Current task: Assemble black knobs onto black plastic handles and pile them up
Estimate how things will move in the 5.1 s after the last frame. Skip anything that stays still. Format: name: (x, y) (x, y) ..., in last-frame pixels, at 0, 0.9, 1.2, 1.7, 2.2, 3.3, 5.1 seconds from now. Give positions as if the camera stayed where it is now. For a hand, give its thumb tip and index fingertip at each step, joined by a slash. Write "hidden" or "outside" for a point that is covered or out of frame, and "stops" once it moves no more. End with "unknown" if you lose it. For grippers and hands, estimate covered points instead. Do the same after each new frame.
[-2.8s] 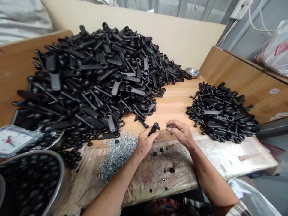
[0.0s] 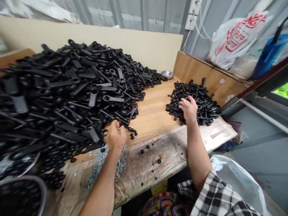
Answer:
black plastic handle: hidden (123, 122) (113, 132) (118, 127) (134, 130) (138, 131) hidden
small black knob: hidden hidden hidden (135, 131) (144, 125) (142, 128) hidden
left hand: (124, 126)/(118, 120) (121, 123)/(123, 126) (115, 124)/(115, 122) (128, 128)/(126, 127) (139, 132)/(139, 132) (140, 132)/(141, 128) (127, 130)/(131, 129)
right hand: (185, 101)/(188, 97) (131, 133)/(125, 129) (136, 136)/(130, 129) (138, 137)/(138, 136) (143, 125)/(141, 126) (143, 126)/(142, 130) (126, 130)/(127, 130)

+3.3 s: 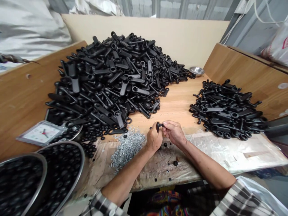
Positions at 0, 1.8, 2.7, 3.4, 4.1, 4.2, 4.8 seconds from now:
black plastic handle: (158, 127) hidden (159, 131) (145, 204) outside outside outside
left hand: (160, 128)/(160, 124) (149, 124)/(153, 124) (155, 132)/(160, 121) (156, 208)/(159, 196) outside outside outside
right hand: (165, 123)/(164, 127) (146, 123)/(147, 123) (160, 134)/(165, 136) (176, 167)/(176, 164) outside outside outside

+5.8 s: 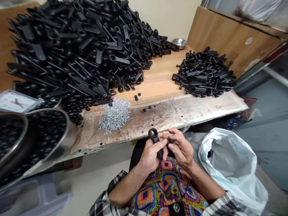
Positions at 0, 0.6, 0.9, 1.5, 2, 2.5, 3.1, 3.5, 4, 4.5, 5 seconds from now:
black plastic handle: (156, 142) (155, 147) (145, 138) (147, 143) (160, 156) (153, 141) (155, 141) (157, 140) (161, 131) hidden hidden
small black knob: (171, 140) hidden hidden hidden hidden (172, 140) (163, 138) (164, 139) (167, 130) hidden hidden
left hand: (167, 140)/(170, 138) (164, 151)/(165, 144) (154, 141)/(154, 137) (151, 141)/(154, 137) (159, 163)/(165, 158) (158, 146)/(160, 141) (158, 144)/(159, 135) (156, 145)/(156, 133) (162, 135)/(159, 123) (137, 129)/(131, 119) (131, 128)/(129, 120)
right hand: (171, 146)/(169, 139) (168, 154)/(165, 153) (165, 162)/(160, 157) (157, 169)/(151, 167) (166, 166)/(169, 170) (174, 143)/(171, 137) (165, 140)/(162, 136) (167, 138)/(163, 140) (167, 128)/(165, 132) (188, 69)/(189, 64) (129, 91)/(128, 91)

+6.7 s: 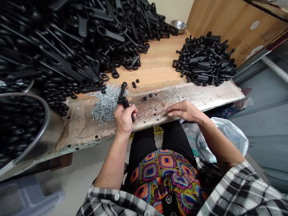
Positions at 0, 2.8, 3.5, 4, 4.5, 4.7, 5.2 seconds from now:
black plastic handle: (128, 109) (154, 99) (143, 83) (140, 86) (141, 87) stops
small black knob: hidden hidden (155, 73) (151, 78) (154, 74) stops
left hand: (133, 106)/(132, 108) (143, 111)/(140, 100) (148, 81)/(147, 79) (149, 78)/(147, 77) (150, 84)/(149, 84) (151, 88)/(150, 87) (148, 81)/(146, 83)

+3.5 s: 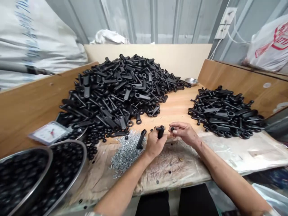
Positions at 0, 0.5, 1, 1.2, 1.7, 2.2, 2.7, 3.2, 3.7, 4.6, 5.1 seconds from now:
black plastic handle: (161, 132) (158, 136) (159, 136) (162, 136) (160, 138) (160, 135) (160, 134) (162, 134) (162, 135) (212, 110) hidden
black plastic handle: (141, 139) (141, 139) (141, 139) (141, 139) (141, 139) (141, 139) (141, 139) (141, 139) (141, 139) (141, 134) (140, 126)
small black knob: (172, 129) (169, 135) (171, 131) (171, 133) (172, 131) (167, 134) (168, 133) (167, 133) (165, 135) hidden hidden
left hand: (166, 135)/(165, 132) (167, 135)/(165, 130) (167, 138)/(167, 137) (168, 141)/(167, 140) (166, 137)/(164, 137) (164, 135)/(164, 129) (163, 135)/(162, 128) (162, 137)/(161, 128) (164, 137)/(163, 132) (148, 133)/(142, 136) (145, 127)/(146, 127)
right hand: (173, 133)/(171, 127) (169, 140)/(166, 134) (172, 135)/(169, 131) (173, 136)/(170, 131) (173, 134)/(171, 129) (168, 137)/(167, 133) (167, 136)/(166, 133) (168, 136)/(165, 134) (167, 137)/(164, 136) (222, 105)/(224, 102) (159, 132)/(156, 130)

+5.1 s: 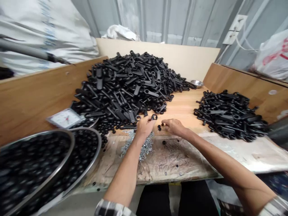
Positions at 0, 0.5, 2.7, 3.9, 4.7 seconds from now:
black plastic handle: (151, 119) (159, 123) (163, 127) (163, 123) (163, 124)
small black knob: (163, 124) hidden (174, 137) (170, 121) (169, 122)
left hand: (157, 121)/(156, 122) (163, 123)/(165, 121) unknown

